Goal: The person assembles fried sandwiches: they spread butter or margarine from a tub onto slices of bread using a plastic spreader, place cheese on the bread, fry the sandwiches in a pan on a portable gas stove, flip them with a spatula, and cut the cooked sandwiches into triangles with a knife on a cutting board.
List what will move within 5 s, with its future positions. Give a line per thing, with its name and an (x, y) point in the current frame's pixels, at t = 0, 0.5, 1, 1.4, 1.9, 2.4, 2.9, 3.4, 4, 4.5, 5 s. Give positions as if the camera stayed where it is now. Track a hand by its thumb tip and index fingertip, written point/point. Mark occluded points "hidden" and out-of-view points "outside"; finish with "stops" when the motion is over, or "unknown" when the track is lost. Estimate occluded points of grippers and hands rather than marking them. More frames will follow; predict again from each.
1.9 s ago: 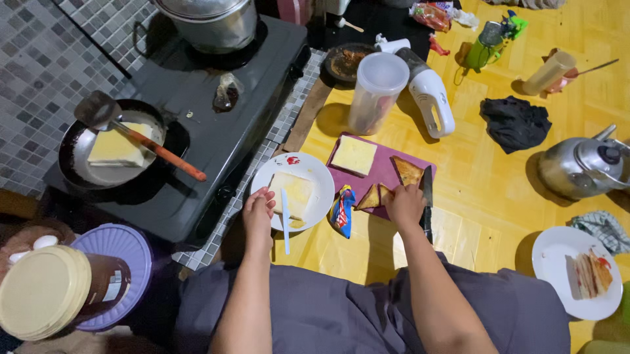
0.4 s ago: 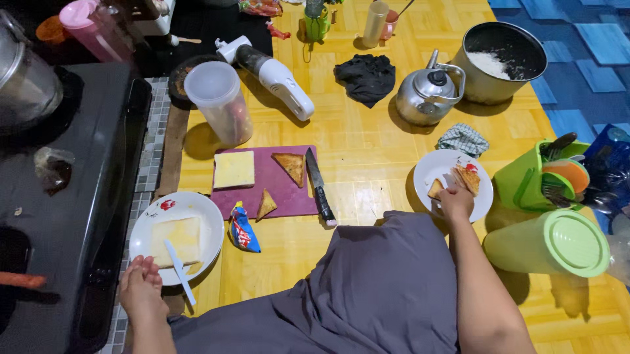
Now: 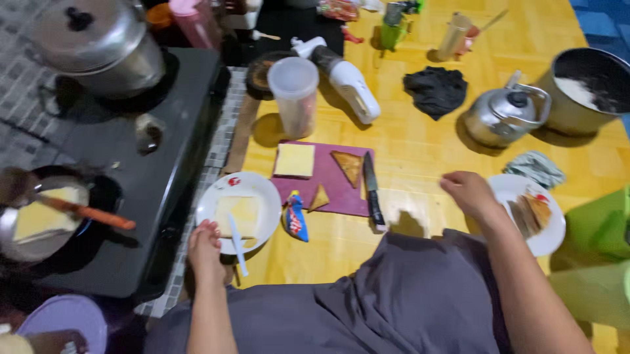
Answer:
small toasted sandwich triangle: (319, 199) (316, 203) (318, 197) (450, 153) (505, 212) (511, 210) (520, 210) stops
right hand: (442, 183)/(446, 181) (327, 201)/(312, 193) (327, 202)/(324, 189) (453, 162)/(458, 163) (497, 218)/(500, 224) (500, 219)/(512, 217) (493, 230)/(510, 216) (490, 210)/(510, 202) (491, 214)/(500, 218) (488, 215)/(501, 212) (495, 212)/(507, 206)

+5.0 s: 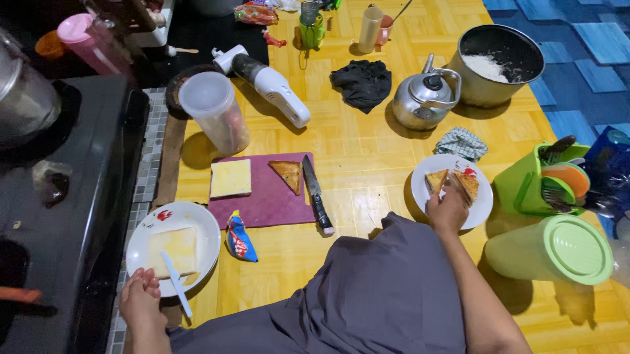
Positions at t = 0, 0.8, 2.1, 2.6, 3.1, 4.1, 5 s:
toasted sandwich triangle: (287, 173) (287, 173) (298, 185) (297, 185) (296, 184) (293, 186) (278, 193)
black-handled kitchen knife: (317, 195) (325, 204) (299, 183) (297, 187) (295, 188) (296, 192) (300, 215)
left hand: (140, 275)/(143, 268) (139, 277)/(141, 266) (283, 180)/(274, 183) (283, 178)/(280, 180) (284, 178)/(282, 180) (279, 177)/(277, 180) (261, 191)/(255, 187)
right hand: (435, 194)/(445, 186) (310, 176)/(316, 167) (311, 197)/(313, 197) (311, 200)/(311, 197) (310, 204)/(312, 201) (311, 210)/(313, 206) (301, 190)/(294, 192)

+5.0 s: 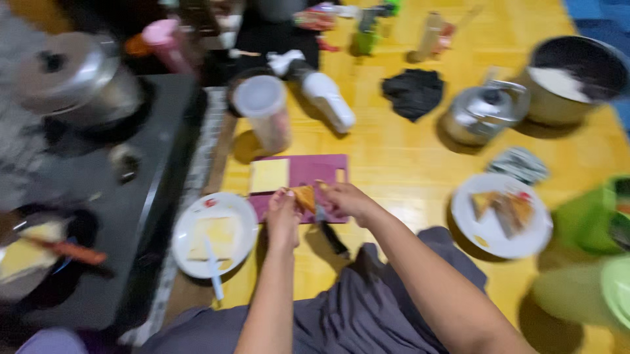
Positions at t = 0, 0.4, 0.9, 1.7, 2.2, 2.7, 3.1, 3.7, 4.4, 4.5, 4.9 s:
toasted sandwich triangle: (304, 198) (396, 200) (489, 197) (482, 201) (488, 195) stops
small toasted sandwich corner piece: (328, 191) (330, 192) (330, 192) (330, 192) (330, 192) (328, 188) (431, 170) (502, 202) hidden hidden hidden
left hand: (290, 193)/(285, 188) (380, 194)/(370, 185) (290, 254)/(286, 242) (140, 291)/(128, 289) (138, 305)/(121, 303) (136, 312)/(129, 299) (128, 293)/(133, 281) (128, 283)/(120, 277) (155, 300)/(147, 295) (159, 298)/(150, 293) (166, 274)/(159, 268)
right hand: (327, 197)/(321, 198) (398, 205)/(402, 206) (492, 190)/(485, 185) (487, 195)/(484, 185) (354, 181)/(356, 171) (329, 193)/(337, 191) (434, 172)/(437, 175) (494, 198)/(503, 204) (378, 160)/(392, 165) (337, 175)/(349, 175) (225, 283)/(233, 268)

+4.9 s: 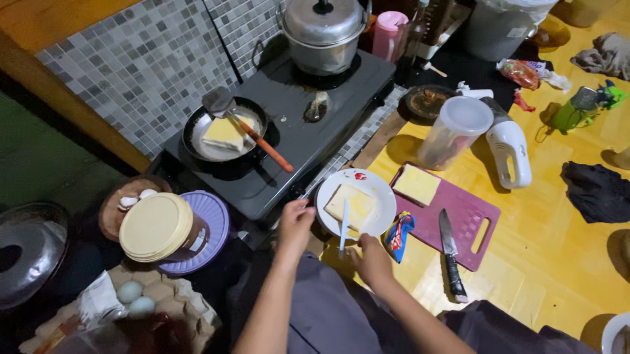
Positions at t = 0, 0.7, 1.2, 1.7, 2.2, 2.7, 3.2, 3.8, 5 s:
light blue plastic spreader: (345, 224) (367, 204) (349, 220) (355, 208) (339, 212) (374, 228) (484, 228) (474, 224) (385, 248)
blue margarine sachet: (398, 236) (398, 236) (398, 236) (398, 236) (398, 236) (398, 236) (411, 219) (410, 228) (356, 234)
left hand: (312, 210)/(305, 202) (326, 212)/(325, 203) (325, 210)/(324, 201) (325, 211)/(325, 204) (326, 209)/(328, 204) (331, 210)/(327, 202) (429, 244)/(410, 212) (427, 227)/(427, 215) (372, 241)/(361, 221)
right hand: (349, 249)/(360, 241) (376, 229)/(375, 214) (365, 241)/(360, 227) (368, 223)/(363, 214) (353, 230)/(347, 218) (393, 246)/(384, 235) (493, 260)/(488, 246) (482, 250)/(474, 239) (394, 267)/(388, 260)

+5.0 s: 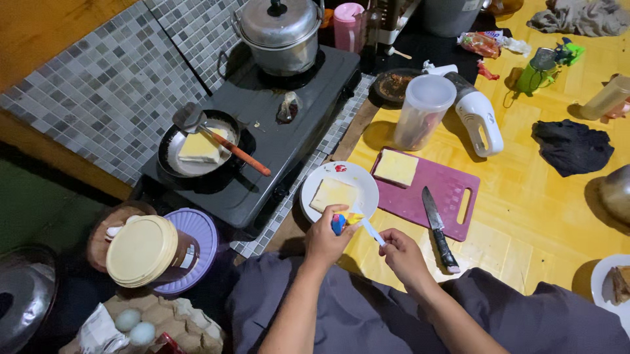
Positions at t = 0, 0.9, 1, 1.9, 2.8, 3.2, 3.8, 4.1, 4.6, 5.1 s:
light blue plastic spreader: (372, 231) (373, 232) (372, 232) (360, 196) (352, 212) (357, 202) (337, 213) (341, 203) (334, 212) (328, 201)
blue margarine sachet: (342, 222) (342, 222) (341, 222) (306, 215) stops
left hand: (356, 225)/(343, 209) (346, 223)/(343, 215) (346, 223)/(341, 214) (308, 199)/(311, 207) (309, 200)/(313, 204) stops
right hand: (383, 247)/(377, 242) (385, 245)/(378, 240) (384, 246)/(377, 241) (378, 209)/(371, 198) (372, 223)/(364, 216) (375, 213)/(366, 205) (358, 226)/(349, 215) (359, 217)/(351, 205) (355, 224)/(346, 214) (344, 219)/(338, 206)

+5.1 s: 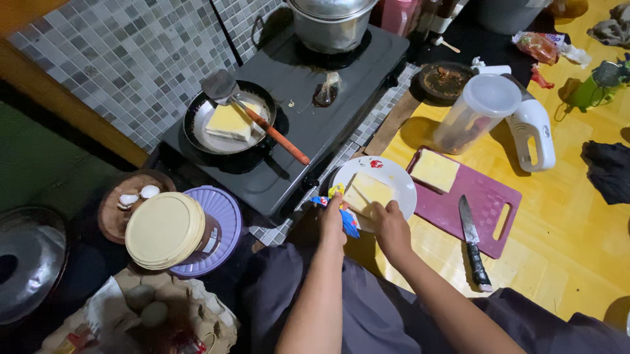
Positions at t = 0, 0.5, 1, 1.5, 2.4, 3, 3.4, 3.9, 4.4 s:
light blue plastic spreader: (363, 198) (365, 194) (372, 184) (375, 186) (370, 195) (358, 207) (366, 209) (374, 216) (398, 216)
right hand: (379, 220)/(374, 205) (380, 213)/(377, 202) (390, 201)/(384, 188) (393, 200)/(385, 188) (391, 209)/(383, 200) (381, 230)/(372, 210) (384, 230)/(377, 211) (390, 236)/(384, 220) (404, 239)/(401, 223)

